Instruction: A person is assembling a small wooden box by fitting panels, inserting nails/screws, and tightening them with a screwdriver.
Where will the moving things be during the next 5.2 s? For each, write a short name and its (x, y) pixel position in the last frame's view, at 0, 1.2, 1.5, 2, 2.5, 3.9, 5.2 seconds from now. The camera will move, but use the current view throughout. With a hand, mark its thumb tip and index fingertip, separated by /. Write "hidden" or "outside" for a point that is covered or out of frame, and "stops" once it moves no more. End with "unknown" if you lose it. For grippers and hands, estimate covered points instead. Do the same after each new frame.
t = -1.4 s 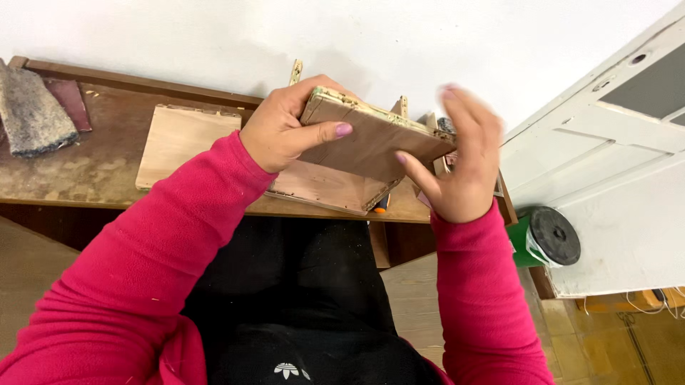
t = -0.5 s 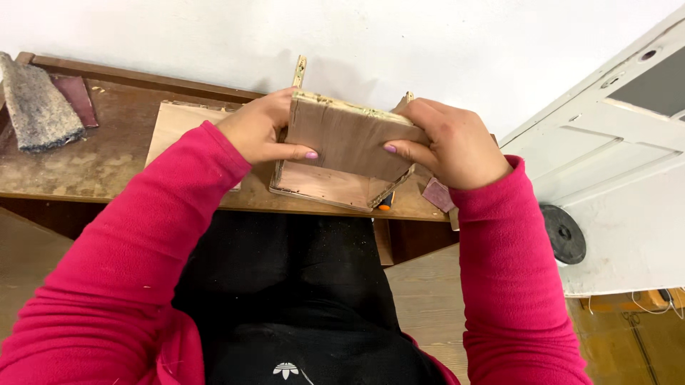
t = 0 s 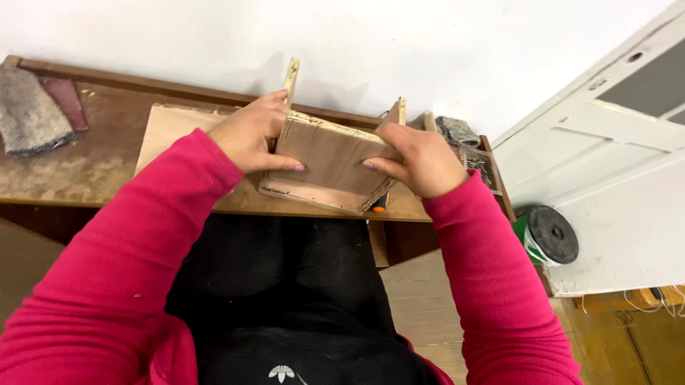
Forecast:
loose plywood panel: (332, 156) (323, 172) (322, 171) (323, 169) (323, 171) stops
left hand: (302, 170)/(303, 142) (298, 162)/(307, 143) (297, 162)/(304, 142) (295, 153)/(297, 139) (298, 155)/(301, 141) (303, 175)/(291, 150) (305, 171)/(311, 146)
right hand: (368, 163)/(378, 147) (353, 178)/(366, 160) (352, 178)/(363, 156) (365, 182)/(377, 160) (366, 184)/(377, 159) (349, 186)/(369, 167) (348, 181)/(376, 166)

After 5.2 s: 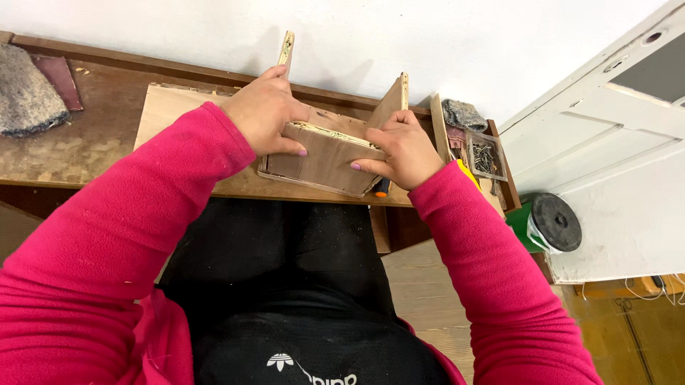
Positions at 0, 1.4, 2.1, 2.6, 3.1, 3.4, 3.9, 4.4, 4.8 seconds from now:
left hand: (307, 155)/(314, 129) (310, 153)/(320, 126) (306, 152)/(309, 129) (302, 144)/(299, 125) (312, 149)/(307, 126) stops
right hand: (351, 166)/(380, 151) (357, 168)/(375, 138) (362, 160)/(377, 136) (383, 176)/(400, 164) (348, 198)/(351, 194) (347, 195)/(347, 195) (340, 212)/(346, 211) (322, 233)/(318, 199) (380, 190)/(391, 172)

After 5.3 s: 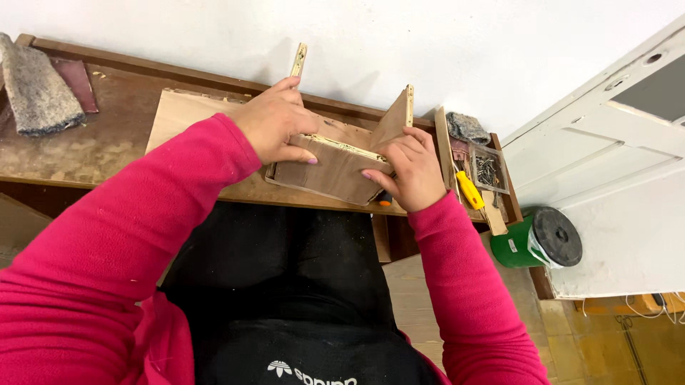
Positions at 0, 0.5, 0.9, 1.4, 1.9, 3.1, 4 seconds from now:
loose plywood panel: (334, 170) (335, 168) (334, 168) (334, 168) (333, 168) (332, 165) (300, 161)
partly assembled plywood box: (341, 136) (341, 136) (341, 136) (341, 136) (341, 136) (345, 134) (322, 137)
left hand: (316, 161)/(313, 139) (318, 160)/(308, 135) (317, 160)/(321, 139) (317, 159)/(321, 137) (317, 160)/(319, 137) (321, 151)/(319, 87) (290, 156)/(278, 105)
right hand: (360, 171)/(377, 154) (361, 170)/(380, 156) (359, 170)/(386, 156) (363, 181)/(383, 157) (362, 182)/(381, 152) (356, 158)/(387, 151) (326, 175)/(337, 154)

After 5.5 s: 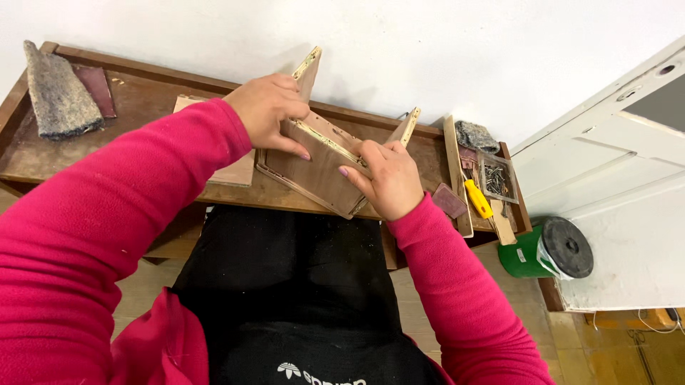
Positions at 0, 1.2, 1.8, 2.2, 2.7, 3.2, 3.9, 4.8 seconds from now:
loose plywood panel: (318, 166) (318, 168) (317, 170) (318, 168) (318, 169) (331, 183) (340, 181) (339, 180)
left hand: (308, 162)/(291, 126) (305, 162)/(294, 127) (308, 164)/(287, 131) (309, 160)/(295, 131) (308, 162)/(289, 130) (350, 187)/(347, 151) (357, 180)/(344, 151) (357, 181)/(336, 153)
right hand: (341, 168)/(356, 156) (347, 188)/(347, 139) (346, 187)/(349, 151) (343, 178)/(341, 136) (343, 177)/(344, 141) (351, 190)/(357, 160) (495, 189)/(493, 187) (496, 191)/(495, 188)

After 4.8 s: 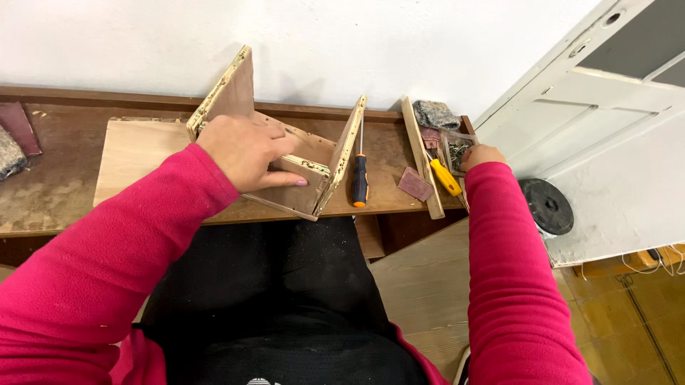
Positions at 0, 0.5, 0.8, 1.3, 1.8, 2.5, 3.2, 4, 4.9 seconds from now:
right hand: (463, 166)/(462, 163) (460, 166)/(459, 163) (463, 162)/(462, 159) (417, 152)/(419, 148) (344, 188)/(344, 186) (343, 192)/(342, 186) (337, 179)/(344, 186) (334, 181)/(340, 185) (457, 159)/(456, 156)

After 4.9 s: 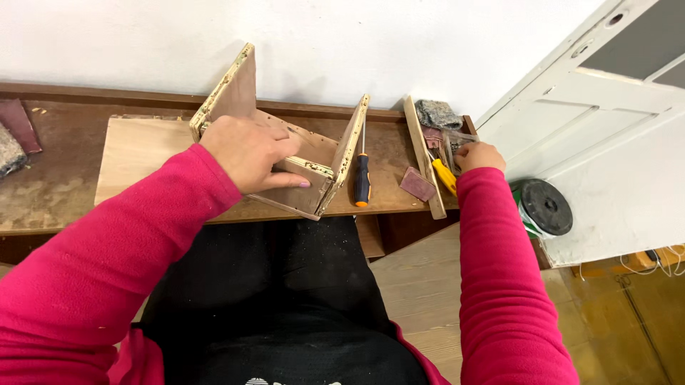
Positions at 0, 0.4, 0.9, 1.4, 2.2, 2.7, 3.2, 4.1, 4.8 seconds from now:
black and orange screwdriver: (362, 172) (362, 172) (362, 172) (362, 172) (362, 172) (362, 172) (362, 172) (453, 266) (446, 270)
right hand: (458, 159)/(457, 156) (424, 145)/(426, 135) (346, 194)/(346, 193) (346, 198)/(347, 201) (337, 202)/(341, 190) (339, 195)/(341, 196) (361, 171)/(374, 161) (451, 264)/(456, 252) (439, 260)/(452, 253)

